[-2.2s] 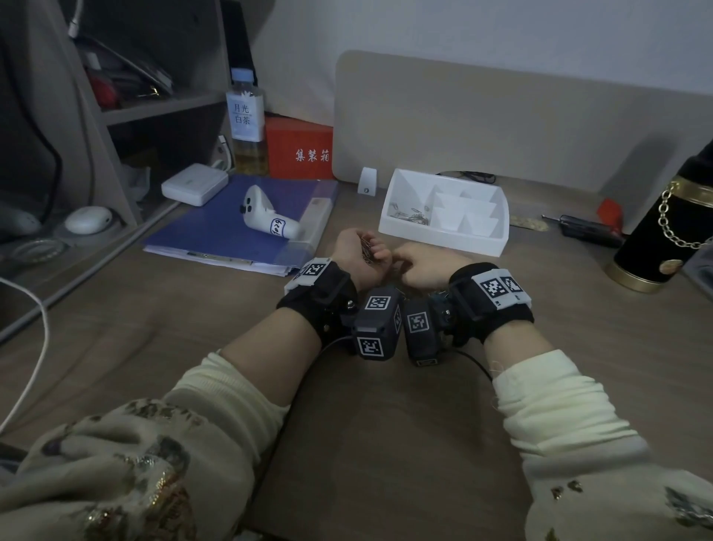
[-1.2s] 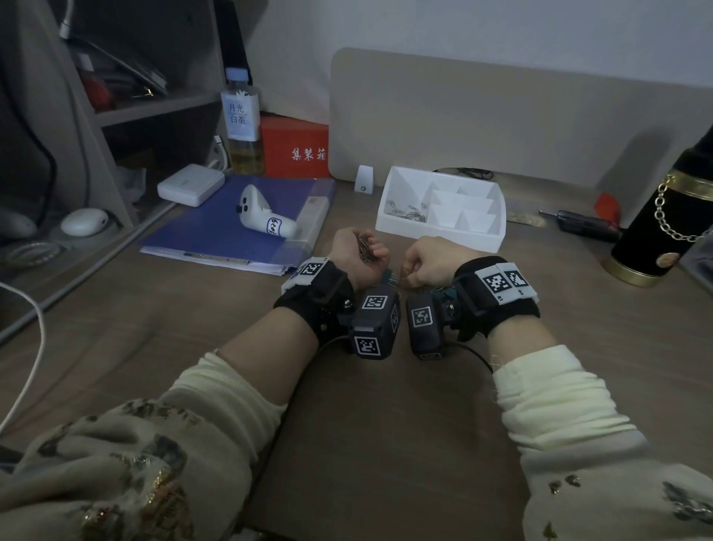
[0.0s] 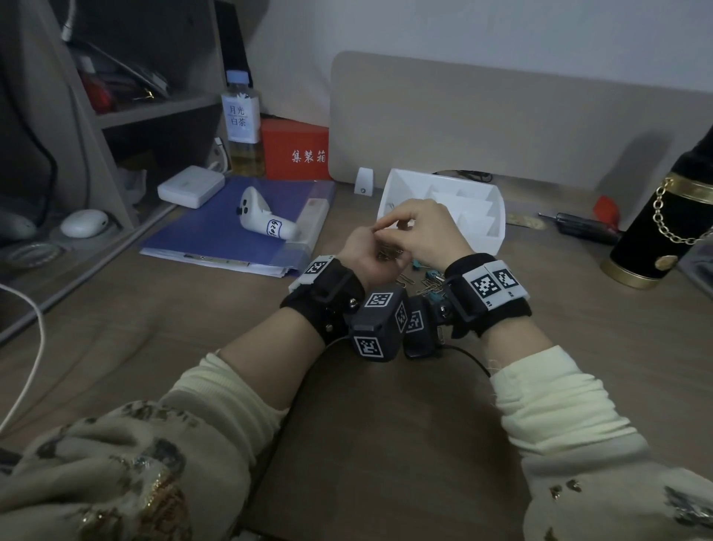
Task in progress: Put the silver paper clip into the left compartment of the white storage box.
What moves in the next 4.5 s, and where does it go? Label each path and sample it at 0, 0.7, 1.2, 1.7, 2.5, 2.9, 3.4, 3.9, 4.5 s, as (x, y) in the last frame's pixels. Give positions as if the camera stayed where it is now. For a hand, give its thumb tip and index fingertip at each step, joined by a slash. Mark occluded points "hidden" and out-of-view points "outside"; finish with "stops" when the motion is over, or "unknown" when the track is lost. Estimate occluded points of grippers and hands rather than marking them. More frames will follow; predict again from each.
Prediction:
bunch of silver paper clips: (385, 251) hidden hidden (353, 242) (372, 248) hidden hidden hidden hidden
left hand: (386, 238)/(400, 227) (340, 219)/(332, 219) (348, 228)/(342, 225) (350, 230)/(357, 228) (371, 234)/(383, 228) (341, 223)/(330, 222) (329, 217)/(323, 219) (338, 224)/(329, 223) (346, 230)/(340, 229)
right hand: (375, 234)/(373, 228) (373, 279)/(362, 262) (389, 287)/(377, 281) (401, 257)/(397, 261) (382, 222)/(371, 220) (382, 245)/(376, 236) (362, 294)/(368, 284) (374, 282)/(376, 281) (388, 268)/(376, 265)

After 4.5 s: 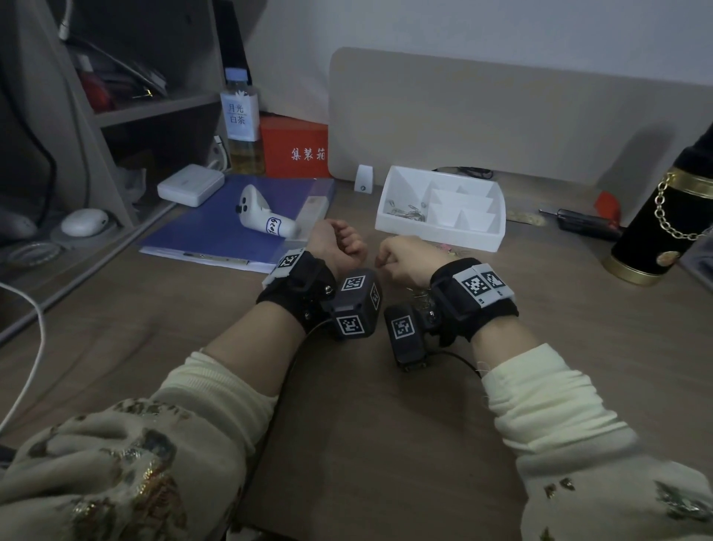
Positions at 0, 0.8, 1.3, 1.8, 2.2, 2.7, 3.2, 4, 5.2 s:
bunch of silver paper clips: hidden (371, 245) hidden hidden hidden (353, 247) (356, 250) (375, 256) hidden
left hand: (346, 228)/(340, 227) (373, 240)/(378, 234) (337, 219)/(328, 220) (357, 228)/(346, 229) (357, 232)/(348, 233) (364, 236)/(352, 235) (360, 235)/(359, 235) (367, 238)/(390, 239) (371, 241)/(361, 237)
right hand: (387, 265)/(376, 262) (374, 224)/(370, 216) (369, 322)/(360, 308) (389, 293)/(387, 300) (406, 263)/(402, 261) (401, 290)/(397, 276) (401, 283)/(405, 285) (404, 213)/(404, 217) (394, 235)/(394, 234)

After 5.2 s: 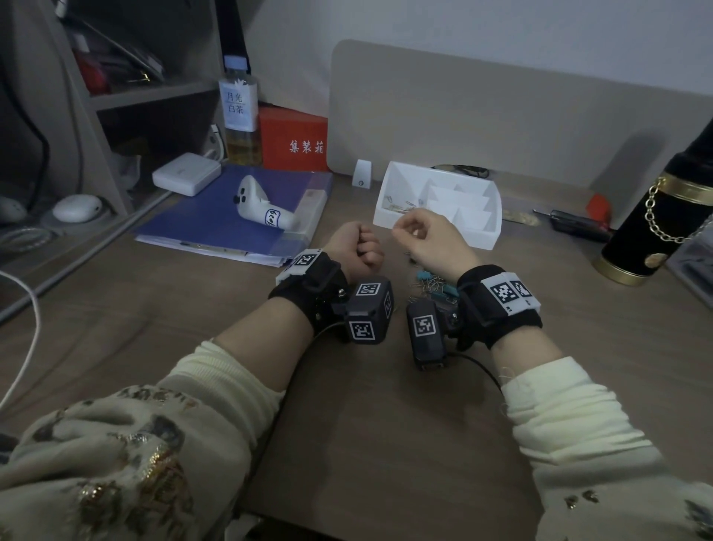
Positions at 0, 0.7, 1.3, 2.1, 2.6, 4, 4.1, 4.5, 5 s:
bunch of silver paper clips: hidden hidden (371, 251) (373, 252) (389, 257) (391, 264) (391, 264) (388, 258) (382, 249)
left hand: (370, 236)/(361, 231) (375, 240)/(364, 234) (382, 241)/(375, 236) (387, 241)/(381, 239) (396, 243)/(405, 238) unknown
right hand: (394, 230)/(393, 230) (409, 277)/(411, 275) (409, 305)/(407, 285) (410, 260)/(412, 264) (388, 233)/(386, 234) (385, 252)/(389, 255) (382, 254)/(385, 251) (398, 233)/(398, 232) (424, 257)/(416, 254)

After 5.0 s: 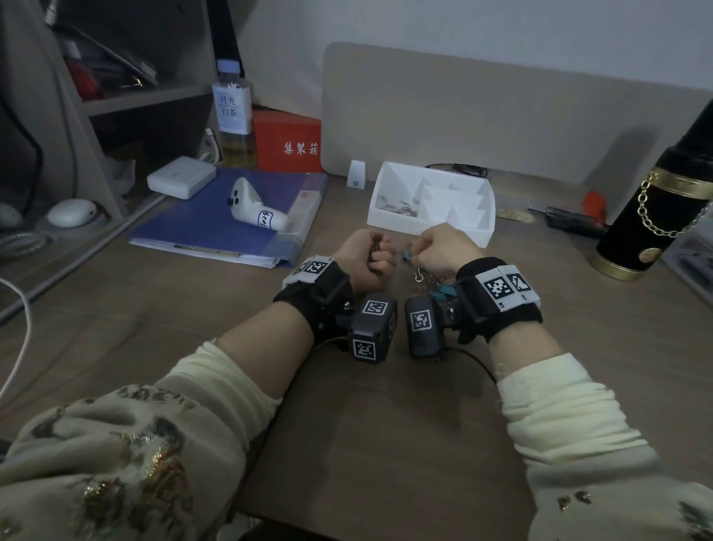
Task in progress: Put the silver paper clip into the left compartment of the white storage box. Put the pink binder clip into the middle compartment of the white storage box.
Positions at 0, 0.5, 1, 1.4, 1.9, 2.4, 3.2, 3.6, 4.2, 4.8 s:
bunch of silver paper clips: (374, 249) (383, 232) (392, 216) (398, 204) stops
left hand: (388, 242)/(382, 240) (406, 205)/(391, 211) (394, 142)/(395, 158) (392, 147)/(401, 163) (403, 140)/(422, 169) (395, 142)/(415, 173) (365, 176)/(369, 169) (355, 184)/(360, 175) (367, 190)/(372, 184) (410, 223)/(439, 224)
right hand: (416, 256)/(409, 253) (405, 201)/(389, 212) (413, 152)/(396, 177) (426, 152)/(405, 179) (428, 150)/(397, 178) (441, 148)/(416, 179) (374, 253)/(373, 248) unknown

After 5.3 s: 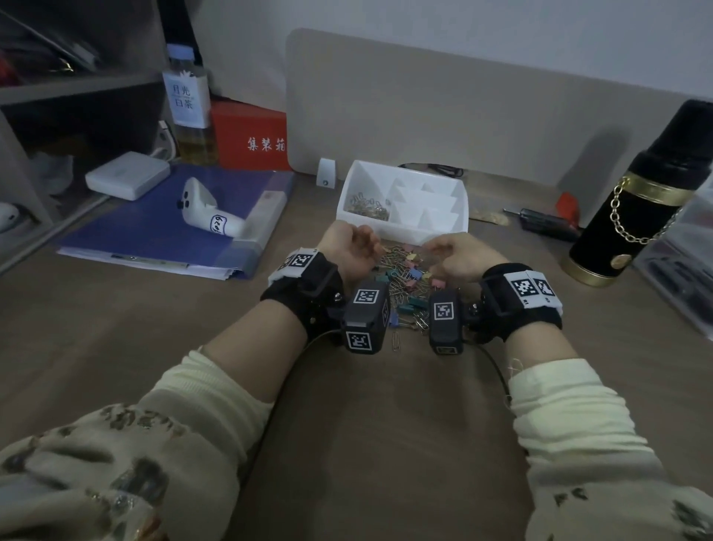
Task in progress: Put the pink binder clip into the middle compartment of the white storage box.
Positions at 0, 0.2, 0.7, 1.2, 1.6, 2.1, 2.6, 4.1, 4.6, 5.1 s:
small bunch of silver paper clips: hidden hidden hidden hidden hidden (368, 245) (355, 240) (344, 239) stops
left hand: (362, 238)/(371, 229) (369, 238)/(382, 227) (370, 243)/(385, 230) (373, 243)/(387, 231) (376, 240)/(390, 230) (363, 225)/(386, 222) (346, 224)/(366, 218) (337, 229)/(347, 216) (343, 226)/(355, 216) (342, 227)/(359, 219)
right hand: (431, 273)/(423, 246) (414, 276)/(413, 249) (430, 267)/(425, 258) (425, 276)/(422, 276) (426, 265)/(421, 270) (378, 216)/(374, 214) (401, 268)/(389, 255) (382, 253)/(363, 247) (390, 257)/(379, 257) (392, 236)/(386, 237)

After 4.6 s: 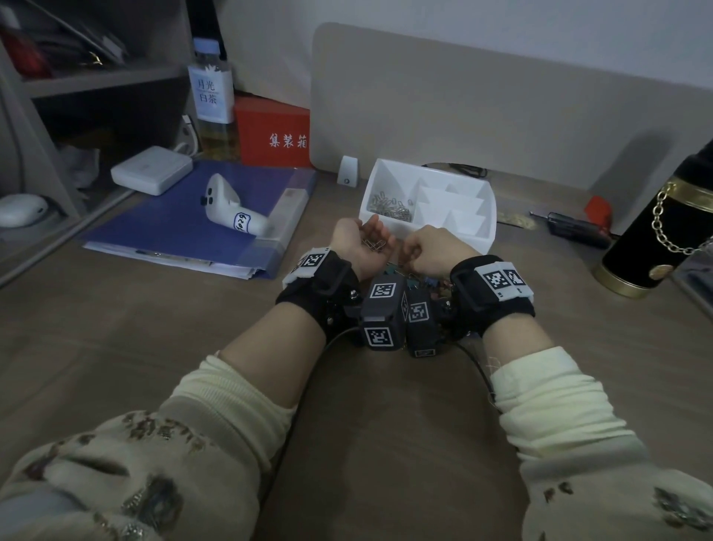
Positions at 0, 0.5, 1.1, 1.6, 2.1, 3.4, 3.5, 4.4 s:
small bunch of silver paper clips: (374, 241) (374, 241) (379, 243) (359, 234) (362, 236) (390, 244) (387, 242) (376, 243)
left hand: (367, 227)/(382, 217) (367, 228)/(386, 220) (387, 225)/(402, 211) (358, 220)/(361, 211) (362, 221)/(367, 215) (389, 226)/(408, 225) (385, 226)/(403, 226) (374, 230)/(389, 224)
right hand: (415, 260)/(403, 260) (418, 239)/(411, 240) (377, 231)/(366, 223) (393, 248)/(378, 238) (399, 260)/(385, 259) (400, 217)/(393, 224) (416, 213)/(406, 214) (441, 265)/(419, 262)

